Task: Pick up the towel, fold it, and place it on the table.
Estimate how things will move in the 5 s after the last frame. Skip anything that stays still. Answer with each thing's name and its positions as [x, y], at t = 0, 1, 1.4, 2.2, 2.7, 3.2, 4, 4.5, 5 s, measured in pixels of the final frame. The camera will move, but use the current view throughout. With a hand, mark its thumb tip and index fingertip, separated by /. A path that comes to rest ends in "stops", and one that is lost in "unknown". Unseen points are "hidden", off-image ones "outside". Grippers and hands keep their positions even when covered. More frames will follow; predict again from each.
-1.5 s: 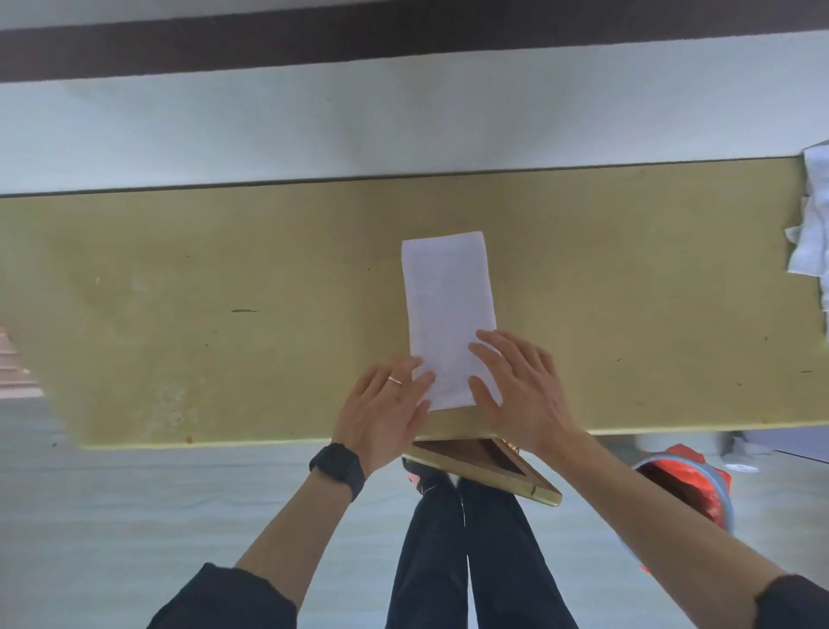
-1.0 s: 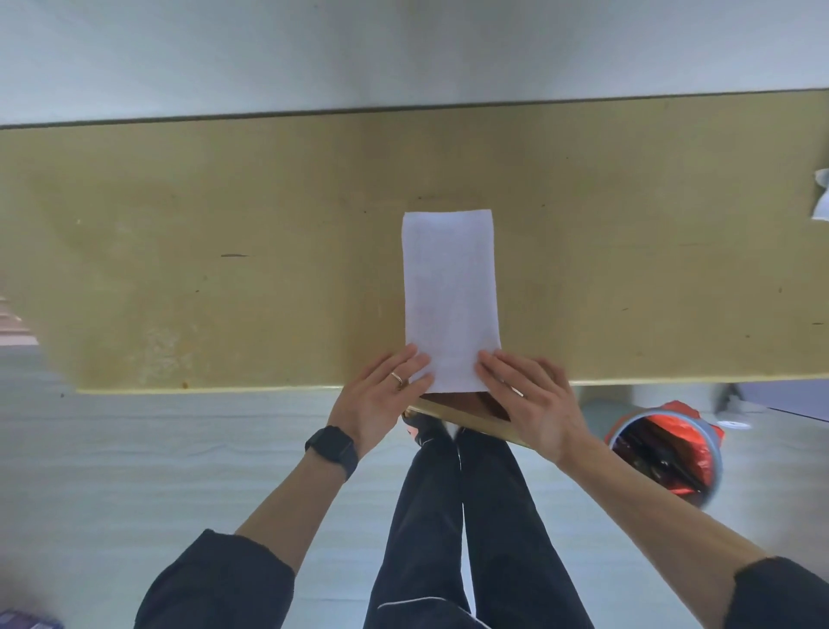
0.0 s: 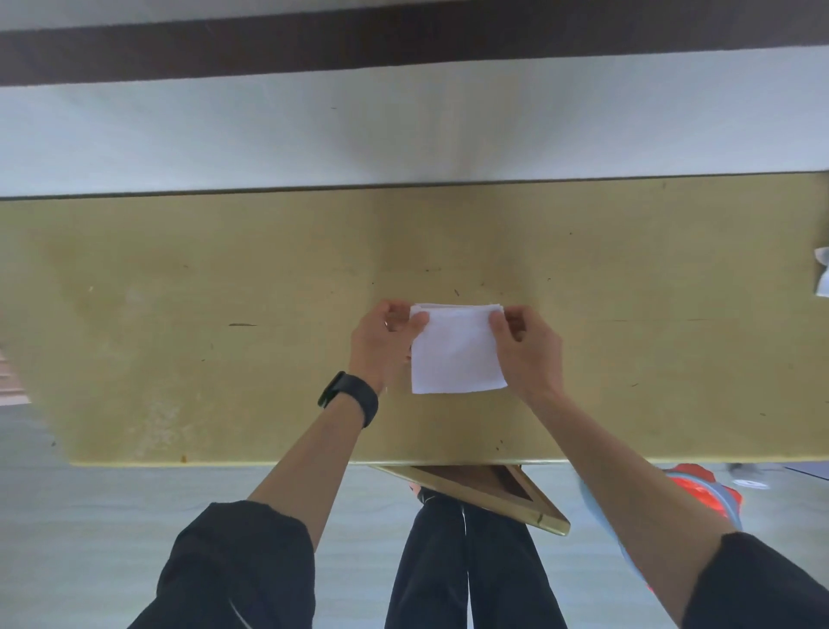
small white towel: [457, 349] [462, 346] [460, 347] [461, 352] [447, 319] hidden hidden hidden hidden
left hand: [423, 311]/[413, 310] [450, 353]/[441, 309] [451, 356]/[439, 307] [428, 332]/[413, 330] [381, 305]/[369, 285] unknown
right hand: [501, 310]/[497, 316] [476, 351]/[489, 312] [470, 358]/[494, 310] [490, 336]/[500, 326] [519, 302]/[532, 285] unknown

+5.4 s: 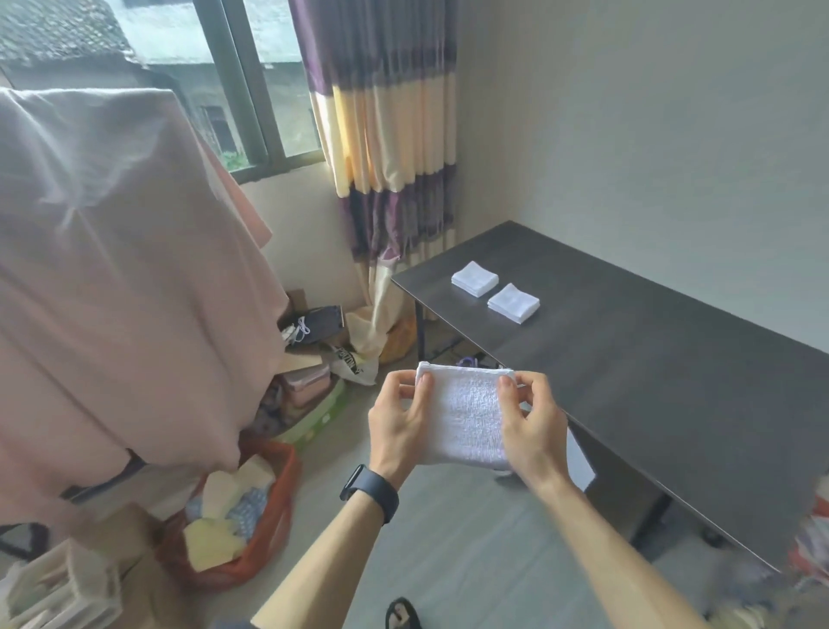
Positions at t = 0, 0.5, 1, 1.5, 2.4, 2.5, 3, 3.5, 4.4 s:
small white towel: [464, 415] [440, 287] [454, 259] [467, 262] [474, 270] [474, 269] [473, 277] [473, 277] hidden
left hand: [426, 371]/[427, 383] [423, 267]/[423, 276] [444, 245]/[441, 253] [463, 250]/[461, 256] [472, 259]/[467, 261] [470, 259]/[468, 260] [470, 277]/[476, 267] [471, 273]/[476, 270] [607, 406]/[645, 423]
right hand: [505, 379]/[504, 386] [468, 272]/[467, 281] [476, 252]/[475, 256] [489, 262]/[487, 266] [495, 272]/[493, 279] [492, 270]/[495, 278] [480, 280]/[492, 280] [482, 274]/[493, 275] [568, 448]/[612, 469]

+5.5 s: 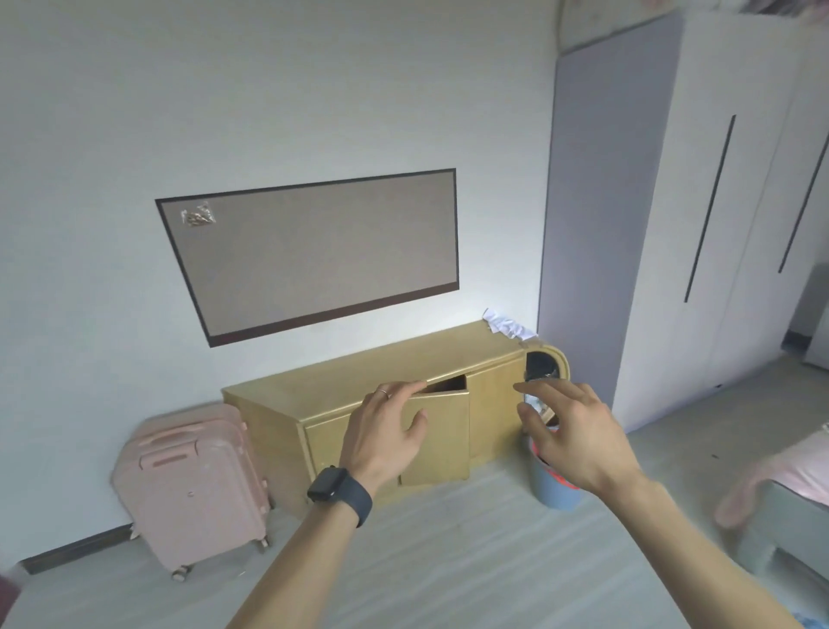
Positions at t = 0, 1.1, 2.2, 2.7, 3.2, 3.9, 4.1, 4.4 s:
small white towel with tag: hidden hidden [498, 323] [466, 325] [444, 318] [426, 313] stops
left hand: [423, 409]/[426, 381] [431, 318]/[432, 312] [454, 350]/[446, 344] [448, 341]/[444, 332] [439, 311]/[438, 315] [404, 307]/[403, 312] [397, 300]/[398, 302] [403, 322]/[404, 319]
right hand: [525, 408]/[515, 391] [487, 315]/[485, 312] [488, 330]/[495, 332] [463, 334]/[463, 338] [452, 308]/[449, 309] [446, 297]/[443, 299] [444, 289]/[442, 292] [449, 306]/[448, 307]

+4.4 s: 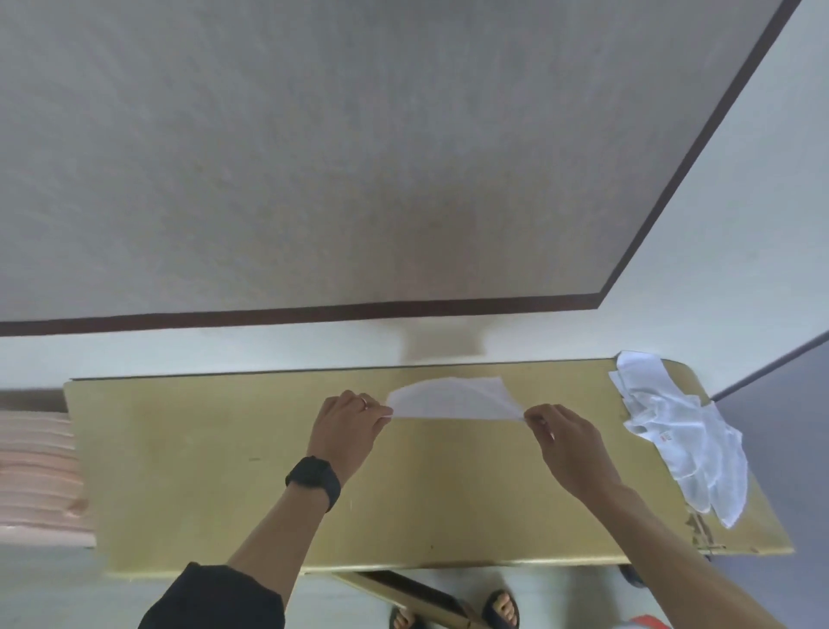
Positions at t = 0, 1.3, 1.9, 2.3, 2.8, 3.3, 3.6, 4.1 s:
small white towel with tag: [456, 399] [447, 495] [446, 494] [446, 493] [448, 492] [442, 463] [442, 470] [444, 498]
left hand: [381, 430]/[386, 423] [389, 464]/[392, 456] [386, 459]/[390, 458] [385, 459]/[388, 459] [394, 484]/[399, 477] [421, 521]/[423, 513] [425, 566]/[427, 518] [406, 565]/[423, 556]
right hand: [533, 421]/[529, 422] [502, 464]/[495, 459] [498, 459]/[496, 458] [497, 459]/[497, 457] [476, 500]/[481, 487] [453, 453]/[448, 432] [465, 568]/[468, 512] [486, 554]/[471, 544]

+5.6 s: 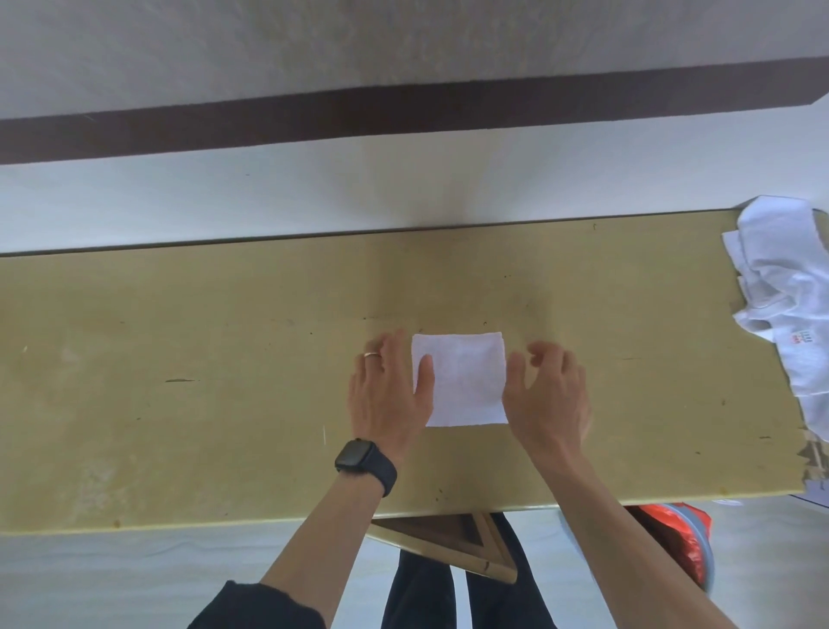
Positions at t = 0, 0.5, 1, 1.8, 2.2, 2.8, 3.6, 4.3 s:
left hand: [425, 357]/[402, 333] [447, 387]/[438, 339] [429, 367]/[400, 356] [415, 386]/[413, 378] unknown
right hand: [522, 354]/[532, 349] [476, 379]/[490, 338] [484, 356]/[506, 356] [523, 378]/[518, 362] unknown

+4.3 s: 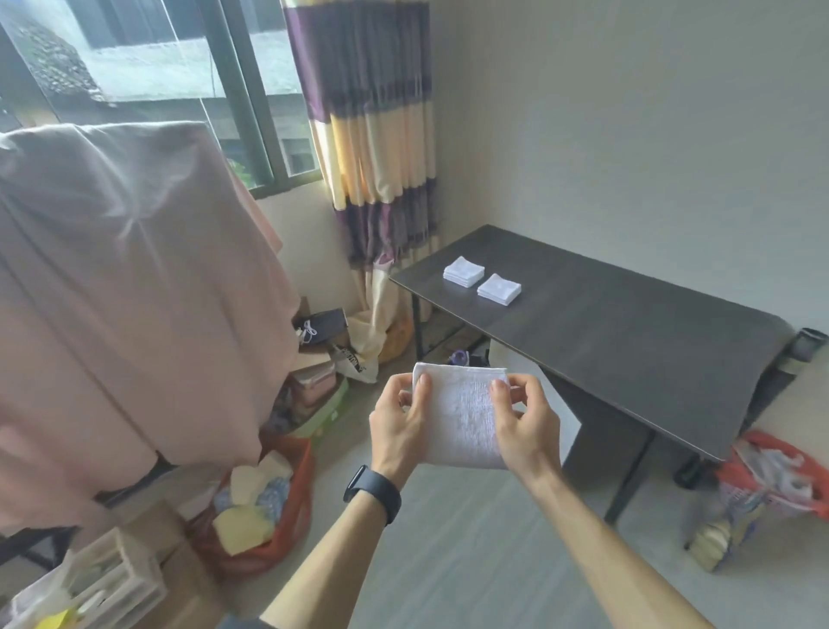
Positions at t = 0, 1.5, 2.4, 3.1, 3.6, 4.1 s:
small white towel with tag: [460, 415] [488, 258] [497, 277] stops
left hand: [423, 376]/[428, 389] [483, 252]/[482, 261] [493, 271]/[489, 277] [493, 286]/[497, 277] [492, 282]/[499, 277] [557, 280]/[574, 283]
right hand: [498, 382]/[499, 386] [509, 257]/[507, 262] [516, 280]/[514, 285] [506, 286]/[517, 285] [507, 275]/[519, 277] [577, 284]/[589, 288]

